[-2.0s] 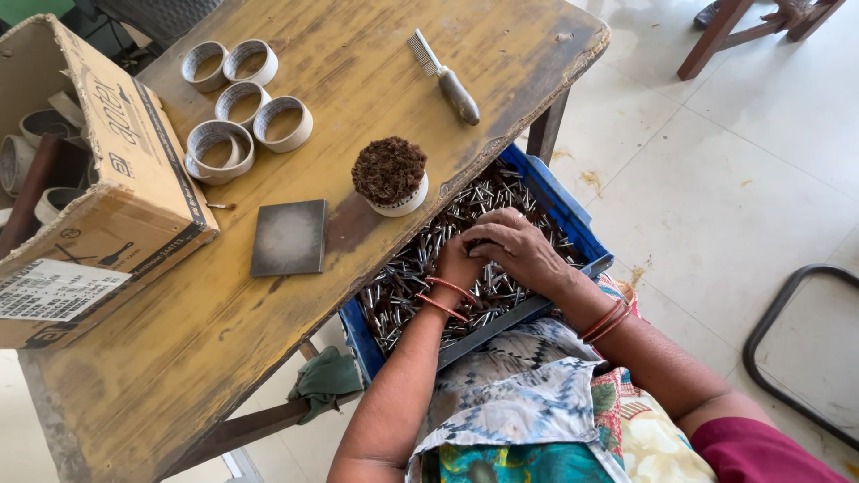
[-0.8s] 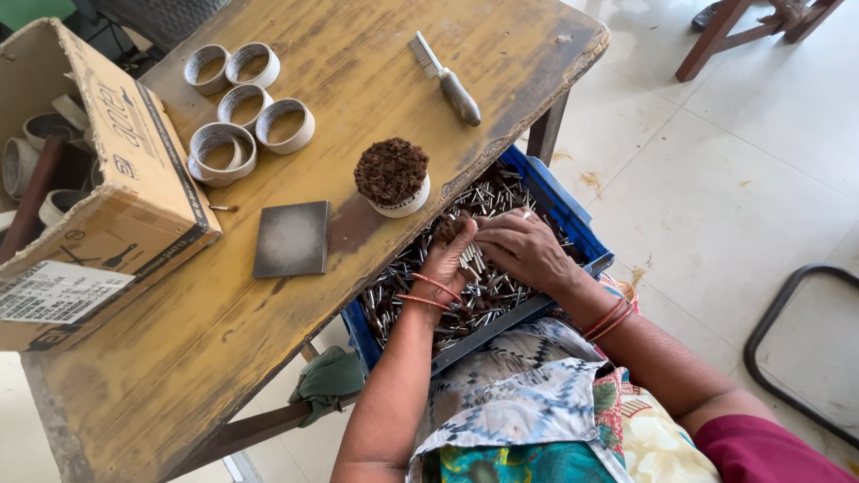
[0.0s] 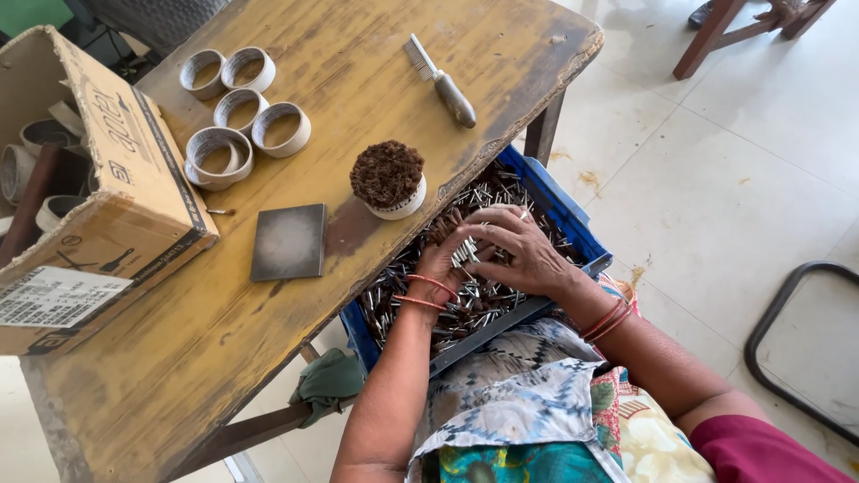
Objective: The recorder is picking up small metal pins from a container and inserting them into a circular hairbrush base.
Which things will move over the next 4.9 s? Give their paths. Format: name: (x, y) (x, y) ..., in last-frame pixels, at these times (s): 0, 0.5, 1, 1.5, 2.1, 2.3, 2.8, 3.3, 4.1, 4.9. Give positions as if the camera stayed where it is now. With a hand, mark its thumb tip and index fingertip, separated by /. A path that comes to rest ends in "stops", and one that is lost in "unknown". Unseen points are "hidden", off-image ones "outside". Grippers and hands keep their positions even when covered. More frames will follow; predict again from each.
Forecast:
handful of brown-tufted metal pins: (452, 236) (472, 262) (477, 265) (463, 245) (456, 236) (453, 233) (471, 238) (455, 254) (313, 176) (312, 179)
left hand: (465, 226)/(466, 216) (493, 261)/(496, 241) (484, 245)/(494, 238) (484, 253)/(476, 233) (476, 234)/(473, 222) (469, 230)/(470, 220) (493, 251)/(481, 225) (461, 272)/(450, 227) (324, 167)/(335, 177) (326, 167)/(339, 169)
right hand: (471, 266)/(464, 236) (467, 288)/(448, 233) (471, 285)/(447, 230) (472, 258)/(464, 239) (484, 250)/(482, 239) (473, 260)/(469, 241) (479, 263)/(471, 210) (462, 248)/(456, 233) (367, 208)/(355, 201) (377, 163)/(369, 161)

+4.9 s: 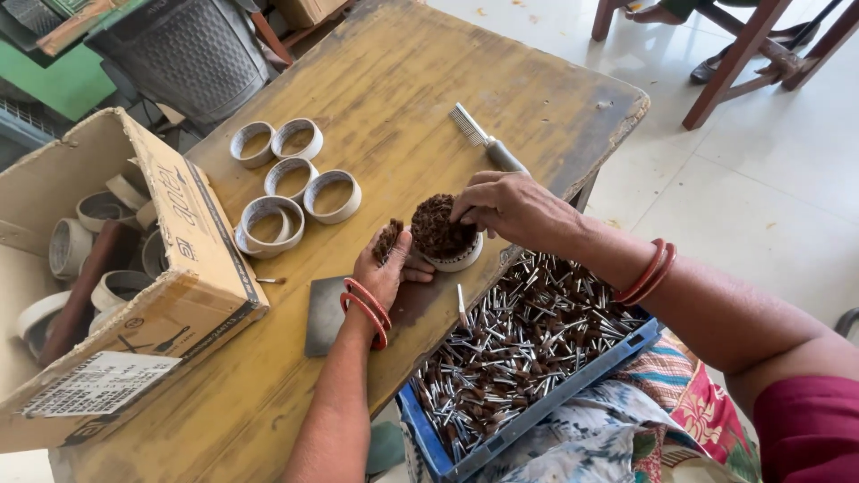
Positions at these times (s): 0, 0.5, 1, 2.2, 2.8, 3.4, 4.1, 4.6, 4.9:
white ring packed with brown bristle pins: (446, 233) (446, 233) (446, 233) (447, 238) (441, 241) (445, 237) (443, 243) (452, 236) (460, 245)
handful of brown-tufted metal pins: (389, 243) (370, 247) (406, 267) hidden hidden hidden hidden hidden hidden
left hand: (406, 231)/(413, 231) (380, 227)/(393, 235) (425, 248)/(393, 218) (480, 271)/(419, 190) (480, 279)/(423, 192) (482, 262)/(404, 186) (481, 274)/(390, 195) (488, 277)/(408, 188) (505, 244)/(480, 224)
right hand: (464, 228)/(455, 225) (455, 299)/(422, 214) (410, 293)/(388, 256) (489, 265)/(461, 258) (473, 271)/(453, 260) (460, 248)/(435, 213) (459, 302)/(428, 200) (532, 240)/(506, 203) (542, 314)/(535, 308)

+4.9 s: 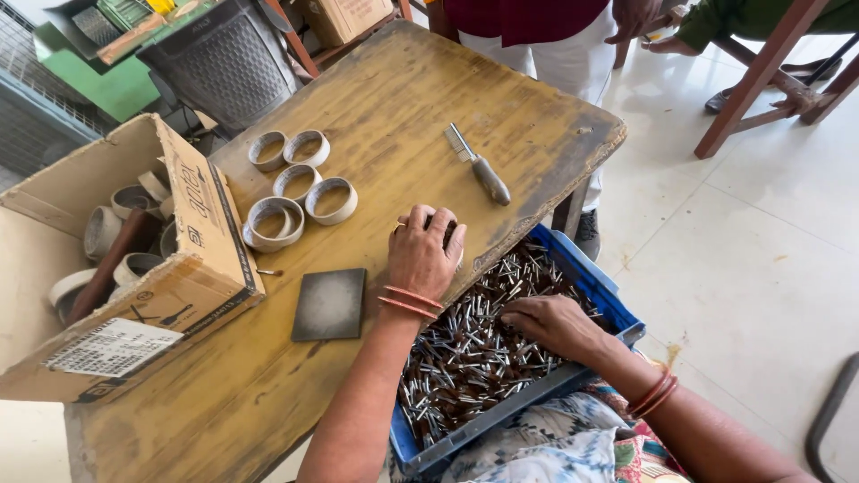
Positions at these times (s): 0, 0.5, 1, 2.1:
white ring packed with brown bristle pins: (438, 239) (429, 243) (465, 287) (400, 241)
left hand: (476, 239)/(455, 219) (421, 211)/(417, 214) (434, 244)/(447, 245) (477, 255)/(473, 234)
right hand: (509, 310)/(506, 305) (509, 316)/(499, 304) (513, 281)/(509, 260) (524, 335)/(532, 326)

